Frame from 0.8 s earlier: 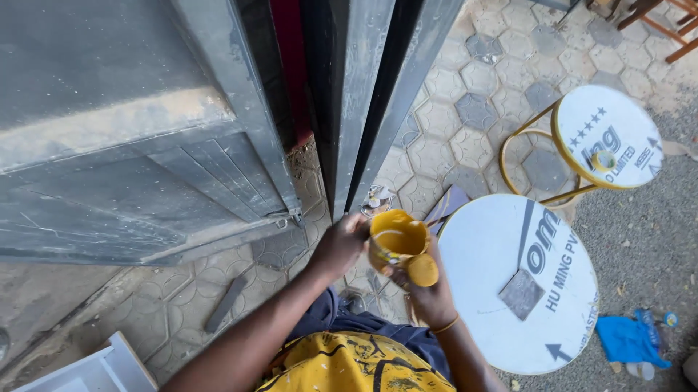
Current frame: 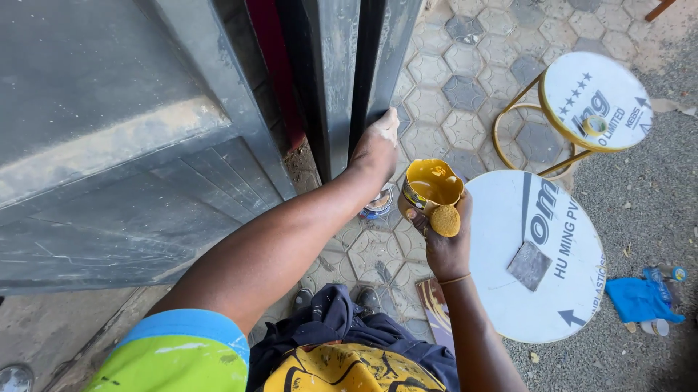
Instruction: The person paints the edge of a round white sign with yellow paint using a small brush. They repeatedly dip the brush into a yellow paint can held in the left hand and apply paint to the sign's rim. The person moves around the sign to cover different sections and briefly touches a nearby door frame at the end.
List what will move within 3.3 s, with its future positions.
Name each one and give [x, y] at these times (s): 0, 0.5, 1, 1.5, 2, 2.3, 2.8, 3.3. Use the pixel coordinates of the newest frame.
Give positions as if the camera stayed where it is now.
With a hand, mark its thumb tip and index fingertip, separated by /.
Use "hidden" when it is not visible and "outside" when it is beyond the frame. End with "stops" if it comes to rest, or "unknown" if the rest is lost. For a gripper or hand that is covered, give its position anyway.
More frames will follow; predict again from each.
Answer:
yellow paint can: [432, 189] [441, 200] [400, 175] [397, 167] [402, 147] [422, 152] [432, 136] [448, 171]
round yellow paint sponge: [445, 220] [458, 234] [423, 206] [422, 197] [429, 177] [448, 183] [459, 165] [473, 200]
left hand: [393, 149]/[391, 134] [399, 159]/[393, 148] [358, 131]/[328, 96] [364, 133]/[330, 112] [370, 127]/[345, 110] [381, 123]/[349, 104] [382, 129]/[347, 106] [388, 126]/[355, 109]
right hand: [406, 208]/[445, 179] [417, 221]/[457, 190] [380, 205]/[409, 165] [380, 199]/[412, 156] [386, 180]/[414, 134] [405, 184]/[435, 141] [411, 169]/[442, 126] [436, 202]/[459, 160]

